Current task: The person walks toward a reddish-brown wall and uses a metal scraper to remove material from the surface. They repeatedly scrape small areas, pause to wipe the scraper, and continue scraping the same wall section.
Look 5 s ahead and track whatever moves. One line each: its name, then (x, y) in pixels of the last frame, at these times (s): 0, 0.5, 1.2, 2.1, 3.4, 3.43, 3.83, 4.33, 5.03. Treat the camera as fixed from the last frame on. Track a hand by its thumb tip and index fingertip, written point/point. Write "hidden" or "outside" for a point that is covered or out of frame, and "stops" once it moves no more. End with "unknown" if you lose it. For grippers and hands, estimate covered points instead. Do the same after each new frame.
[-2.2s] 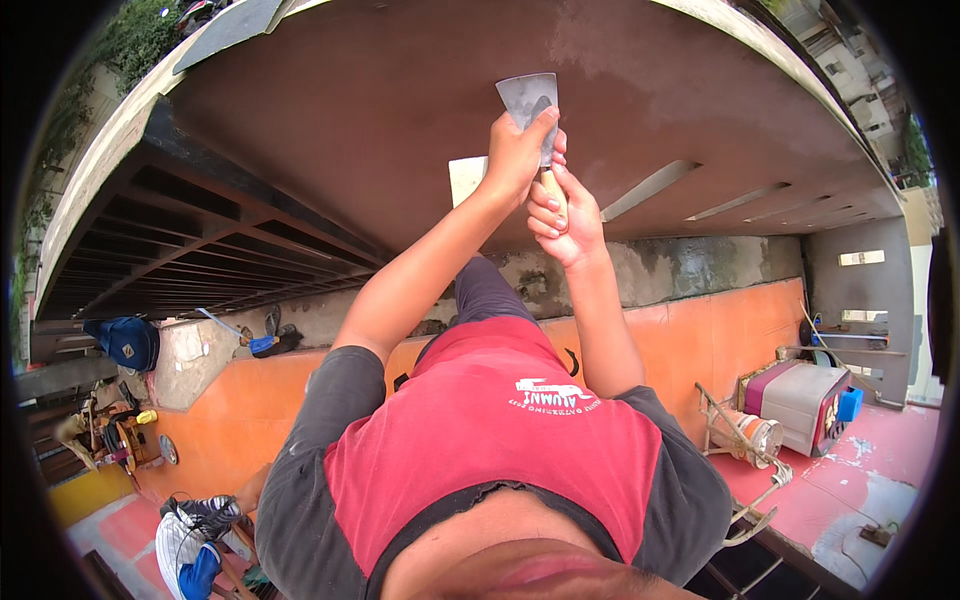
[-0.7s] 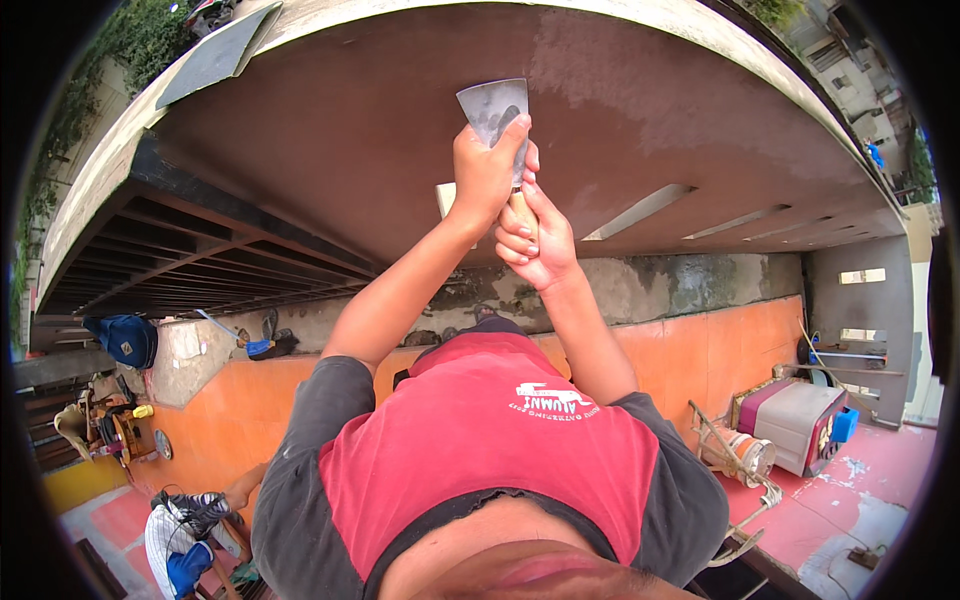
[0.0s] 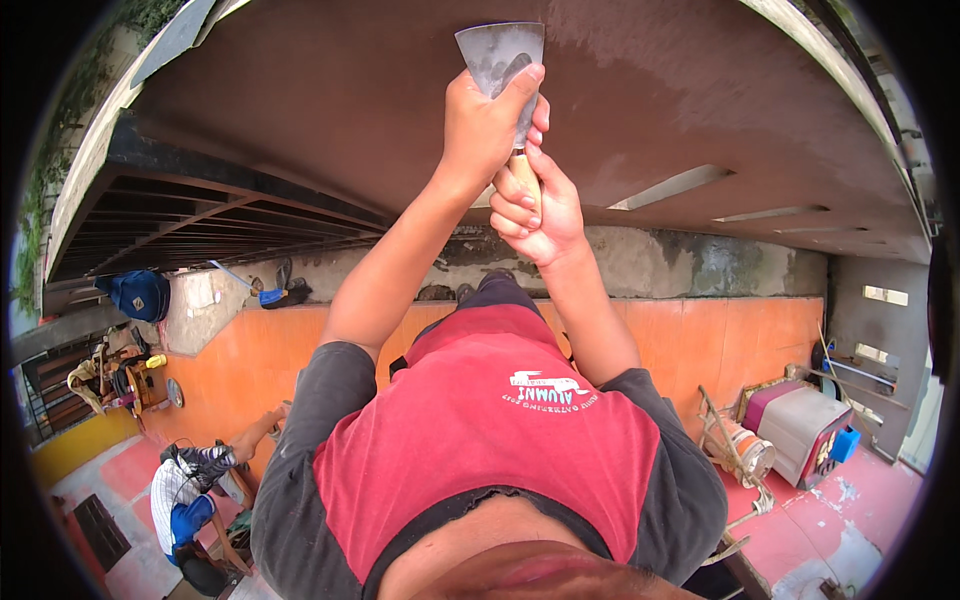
metal scraper with wooden handle: (510, 105) (508, 105) (510, 84) (509, 34) (512, 128) (508, 133) (505, 123) (511, 113) (507, 110)
left hand: (544, 67)/(539, 81) (539, 63)/(532, 81) (541, 31)/(539, 50) (540, 3)/(540, 20) (520, 144)/(552, 133) (517, 132)/(554, 127) (511, 85)/(552, 98) (516, 78)/(547, 93) (517, 69)/(543, 88)
right hand: (539, 139)/(524, 159) (530, 143)/(509, 131) (540, 117)/(525, 130) (549, 81)/(519, 82) (528, 190)/(540, 129) (523, 191)/(536, 130) (509, 182)/(529, 125) (511, 179)/(518, 128) (510, 179)/(511, 146)

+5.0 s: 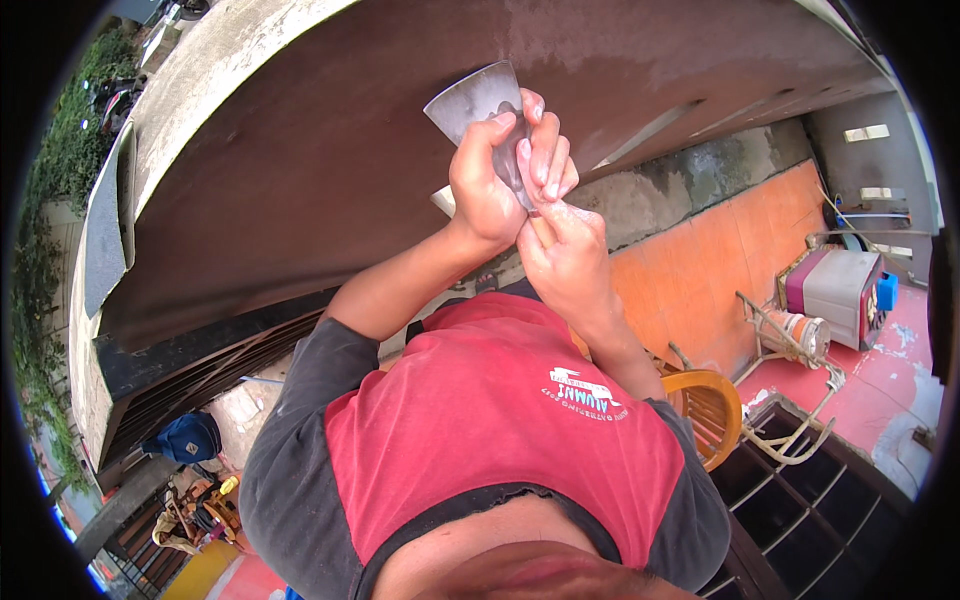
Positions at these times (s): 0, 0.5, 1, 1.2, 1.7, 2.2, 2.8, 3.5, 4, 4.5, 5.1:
metal scraper with wooden handle: (502, 154) (504, 154) (508, 154) (510, 154) (507, 150) (505, 141) (500, 139) (492, 93) (509, 130) (506, 73) (607, 229)
left hand: (501, 111)/(534, 120) (512, 113)/(537, 116) (509, 118)/(537, 115) (510, 116)/(537, 113) (507, 115)/(536, 111) (503, 102)/(534, 97) (502, 101)/(534, 96) (495, 66)/(533, 57) (507, 82)/(544, 72) (507, 37)/outside (519, 254)/(532, 244)
right hand: (529, 220)/(517, 186) (534, 220)/(519, 186) (539, 221)/(524, 183) (541, 217)/(526, 176) (537, 212)/(521, 171) (542, 196)/(530, 168) (540, 200)/(522, 161) (535, 178)/(513, 126) (542, 192)/(522, 150) (547, 155)/(529, 73) (603, 255)/(619, 222)

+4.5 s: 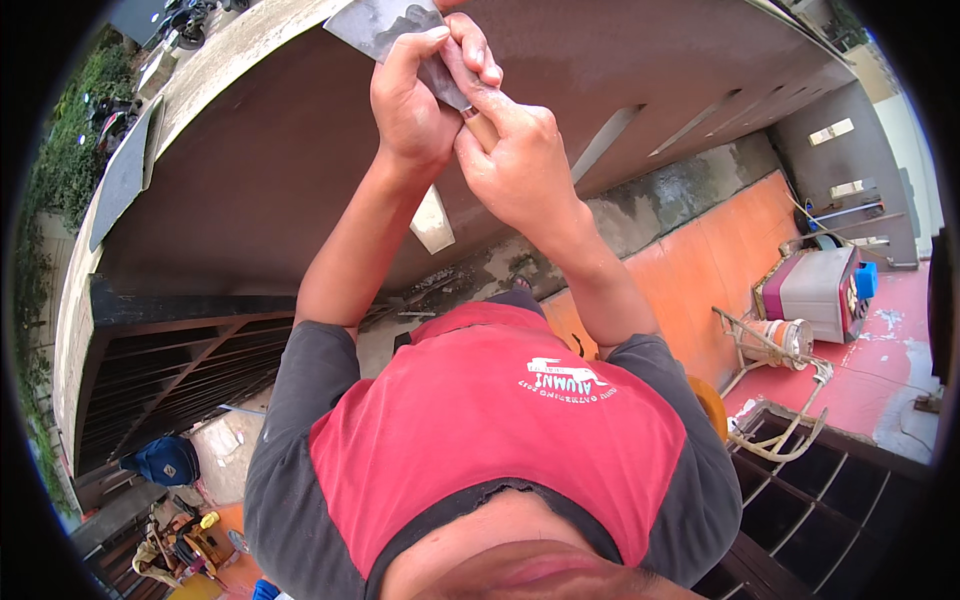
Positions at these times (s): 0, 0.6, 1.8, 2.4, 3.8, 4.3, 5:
metal scraper with wooden handle: (430, 69) (561, 233) (559, 192) (472, 165) (452, 162) (450, 161) (444, 158)
left hand: (424, 39)/(466, 4) (474, 254)/(488, 248) (552, 196)/(489, 167) (443, 163)/(450, 134) (428, 153)/(433, 133) stops
right hand: (471, 134)/(450, 69) (558, 257)/(573, 227) (600, 228)/(563, 188) (520, 199)/(480, 151) (481, 199)/(456, 153) (477, 197)/(452, 152) (479, 193)/(446, 153)

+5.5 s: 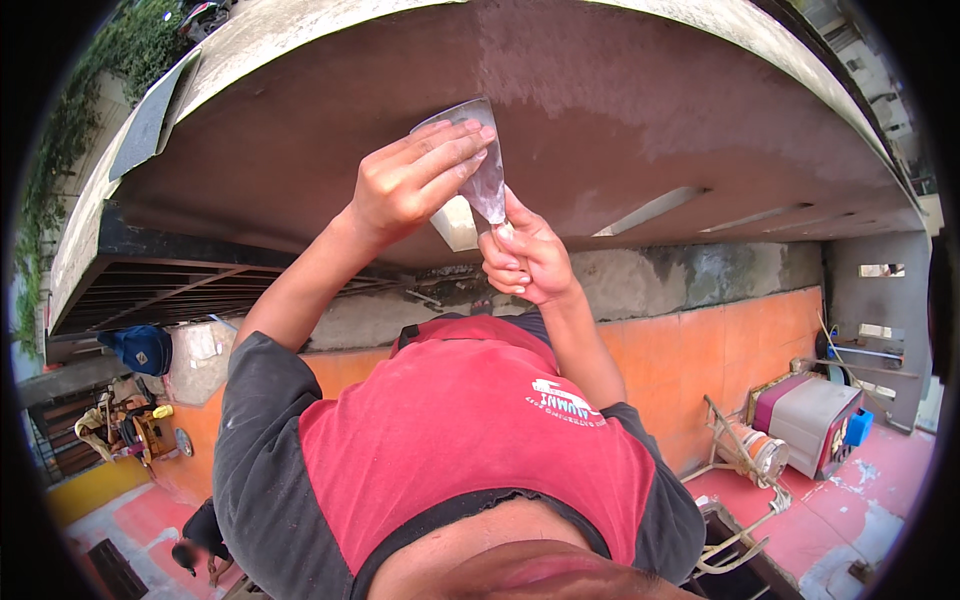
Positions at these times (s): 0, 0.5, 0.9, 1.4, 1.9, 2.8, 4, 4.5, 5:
metal scraper with wooden handle: (483, 187) (480, 190) (486, 183) (476, 151) (481, 120) (468, 195) stops
left hand: (454, 174)/(468, 156) (454, 175)/(469, 159) (464, 159)/(470, 146) (448, 130)/(458, 113) (448, 83)/(458, 66) (447, 177)/(461, 158) (443, 170)/(451, 160) stops
right hand: (504, 230)/(488, 177) (504, 236)/(484, 180) (512, 230)/(491, 172) (504, 205)/(479, 139) (515, 172)/(491, 99) (495, 219)/(461, 196) (491, 212)/(459, 202) (491, 213)/(460, 196) (499, 215)/(465, 198)

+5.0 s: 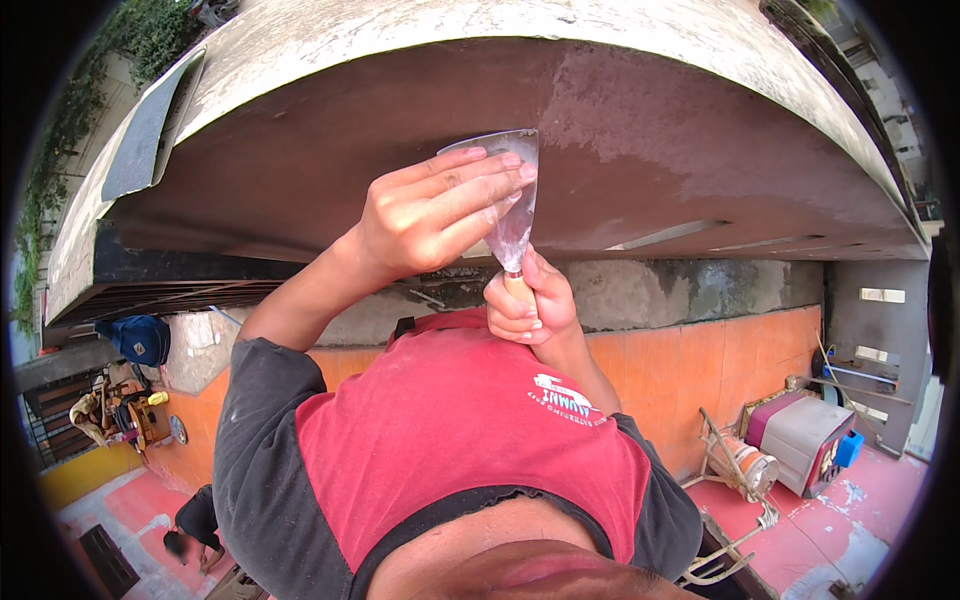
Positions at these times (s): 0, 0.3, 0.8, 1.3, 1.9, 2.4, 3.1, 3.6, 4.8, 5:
metal scraper with wooden handle: (507, 229) (509, 228) (530, 183) (682, 271) (588, 253) (589, 256) (570, 250) (512, 222) (510, 226) (491, 195)
left hand: (486, 206)/(489, 200) (488, 203)/(492, 196) (498, 160)/(508, 148) (500, 260)/(512, 256) (539, 256)/(547, 230) (509, 245)/(514, 228) (491, 269)/(502, 223) (524, 194)/(551, 194) (532, 173)/(551, 158) (516, 161)/(538, 156)
right hand: (534, 254)/(500, 235) (535, 254)/(498, 229) (562, 213)/(511, 193) (684, 306)/(647, 266) (583, 298)/(593, 274) (589, 298)/(600, 277) (564, 305)/(571, 276) (538, 254)/(521, 264) (532, 242)/(527, 265) (520, 229)/(496, 250)

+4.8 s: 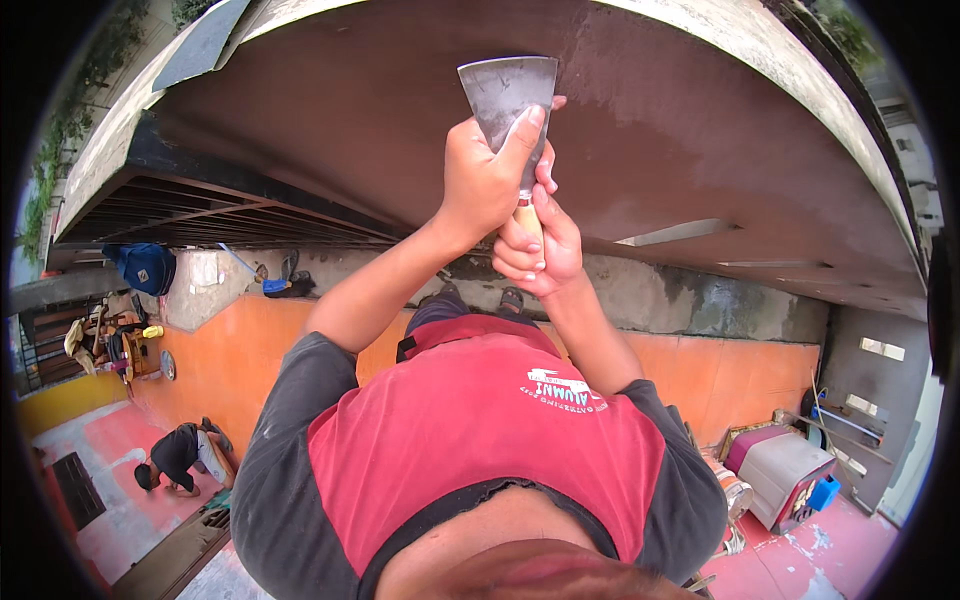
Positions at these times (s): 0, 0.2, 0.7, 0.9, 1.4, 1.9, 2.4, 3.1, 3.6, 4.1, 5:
metal scraper with wooden handle: (518, 153) (504, 123) (530, 155) (514, 148) (516, 155) (506, 154) (503, 158) (508, 143) (507, 144) (504, 134) (514, 109)
left hand: (542, 102)/(562, 98) (529, 90)/(551, 94) (253, 88)/(296, 73) (393, 149)/(420, 124) (529, 116)/(559, 124) (527, 115)/(544, 116) (526, 116)/(542, 117) (535, 98)/(553, 100) (533, 96)/(555, 99) (530, 81)/(553, 79) (537, 52)/(563, 50)
right hand: (537, 177)/(530, 194) (528, 161)/(503, 176) (546, 191)/(516, 181) (526, 190)/(499, 165) (537, 191)/(523, 180) (523, 189)/(508, 174) (528, 188)/(502, 183) (531, 177)/(516, 163) (531, 180)/(512, 180) (536, 166)/(514, 167) (540, 154)/(519, 144)

